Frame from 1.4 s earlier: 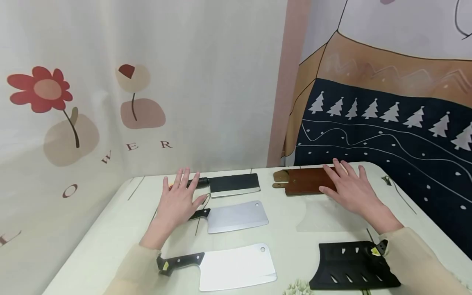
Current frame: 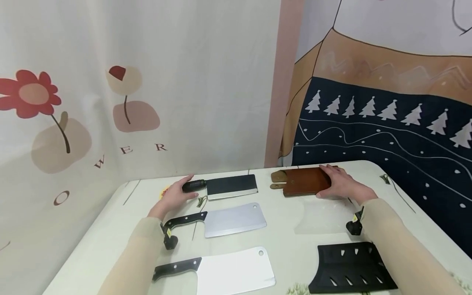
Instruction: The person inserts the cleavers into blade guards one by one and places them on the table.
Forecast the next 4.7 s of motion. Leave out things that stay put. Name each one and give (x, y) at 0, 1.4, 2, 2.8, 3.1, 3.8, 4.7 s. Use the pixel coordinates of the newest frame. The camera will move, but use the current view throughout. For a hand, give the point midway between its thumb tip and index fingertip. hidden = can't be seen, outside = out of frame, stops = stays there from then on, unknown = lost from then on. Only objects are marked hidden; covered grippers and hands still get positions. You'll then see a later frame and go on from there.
dark-bladed cleaver with round black handle: (222, 186) (222, 187) (224, 187) (233, 184) (236, 183) (240, 185) (244, 180)
brown leather blade sheath: (305, 182) (306, 183) (305, 182) (300, 182) (297, 181) (287, 184) (278, 183)
left hand: (188, 185) (191, 186) (191, 186) (200, 182) (203, 181) (211, 181) (222, 179)
right hand: (312, 181) (308, 185) (308, 185) (302, 183) (299, 182) (289, 183) (280, 182)

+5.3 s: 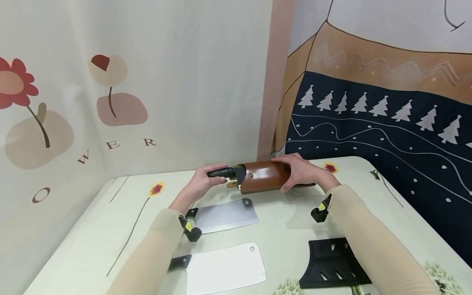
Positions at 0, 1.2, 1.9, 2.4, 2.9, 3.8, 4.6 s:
left hand: (219, 174) (223, 173) (219, 177) (210, 176) (193, 177) (154, 208) (151, 212)
right hand: (270, 176) (266, 177) (264, 179) (269, 175) (287, 181) (319, 204) (320, 209)

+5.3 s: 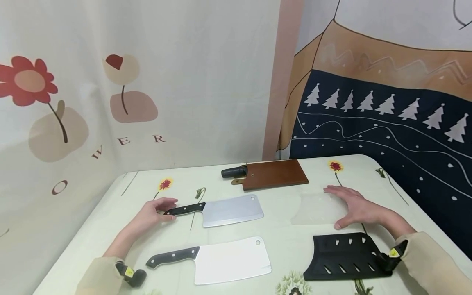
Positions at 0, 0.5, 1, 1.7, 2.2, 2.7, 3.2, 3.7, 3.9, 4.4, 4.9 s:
steel cleaver with riveted black handle: (221, 211) (221, 212) (218, 210) (221, 209) (223, 209) (223, 200) (230, 190) (231, 189) (231, 188) (231, 190) (232, 192)
translucent white blade guard: (322, 209) (322, 209) (321, 211) (320, 203) (312, 205) (306, 205) (296, 201) (294, 200) stops
left hand: (170, 210) (172, 214) (171, 209) (172, 207) (177, 207) (176, 201) (183, 194) (185, 193) (185, 193) (183, 195) (184, 197)
right hand: (323, 208) (322, 209) (323, 209) (325, 202) (314, 202) (307, 201) (300, 199) stops

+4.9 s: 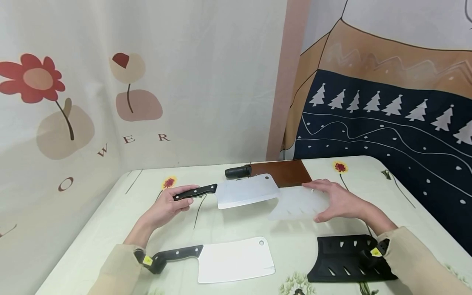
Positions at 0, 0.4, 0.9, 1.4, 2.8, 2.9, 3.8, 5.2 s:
steel cleaver with riveted black handle: (235, 192) (236, 201) (238, 209) (239, 208) (264, 202) (264, 202) (268, 201) (275, 204)
translucent white blade guard: (302, 203) (303, 201) (302, 208) (303, 207) (291, 203) (292, 202) (286, 202) (292, 204)
left hand: (188, 196) (190, 201) (192, 204) (193, 202) (220, 199) (220, 199) (225, 201) (217, 208)
right hand: (302, 203) (304, 200) (301, 207) (302, 206) (292, 202) (293, 201) (287, 200) (289, 204)

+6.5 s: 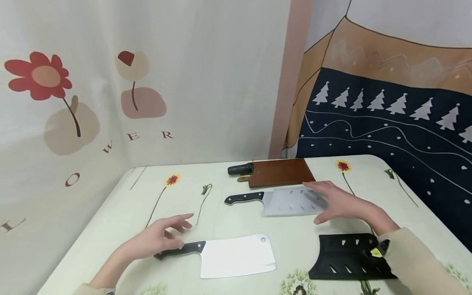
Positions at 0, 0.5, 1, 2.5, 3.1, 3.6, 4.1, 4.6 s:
steel cleaver with riveted black handle: (224, 255) (224, 255) (224, 255) (224, 253) (223, 243) (228, 217) (233, 205) (235, 206)
black slotted blade guard: (352, 256) (352, 256) (352, 256) (346, 245) (333, 235) (320, 222) (311, 218) (307, 217)
left hand: (182, 230) (178, 243) (177, 246) (177, 248) (175, 240) (181, 221) (187, 212) (188, 213)
right hand: (301, 204) (328, 232) (334, 245) (339, 245) (326, 234) (315, 221) (306, 217) (303, 216)

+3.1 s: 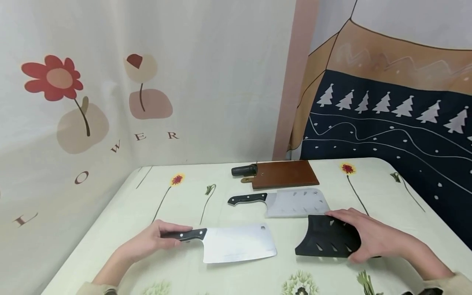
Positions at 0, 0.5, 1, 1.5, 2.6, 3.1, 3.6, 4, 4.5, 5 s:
steel cleaver with riveted black handle: (226, 243) (230, 217) (236, 205) (238, 206) (242, 218) (240, 231) (243, 230) (243, 237) (250, 235) (255, 235)
black slotted blade guard: (336, 237) (323, 224) (314, 220) (310, 218) (315, 215) (313, 230) (315, 230) stops
left hand: (179, 238) (185, 220) (191, 212) (192, 212) (196, 221) (193, 229) (194, 229) (197, 229) (205, 228) (209, 229)
right hand: (329, 236) (318, 223) (309, 219) (306, 218) (312, 215) (311, 228) (312, 229) stops

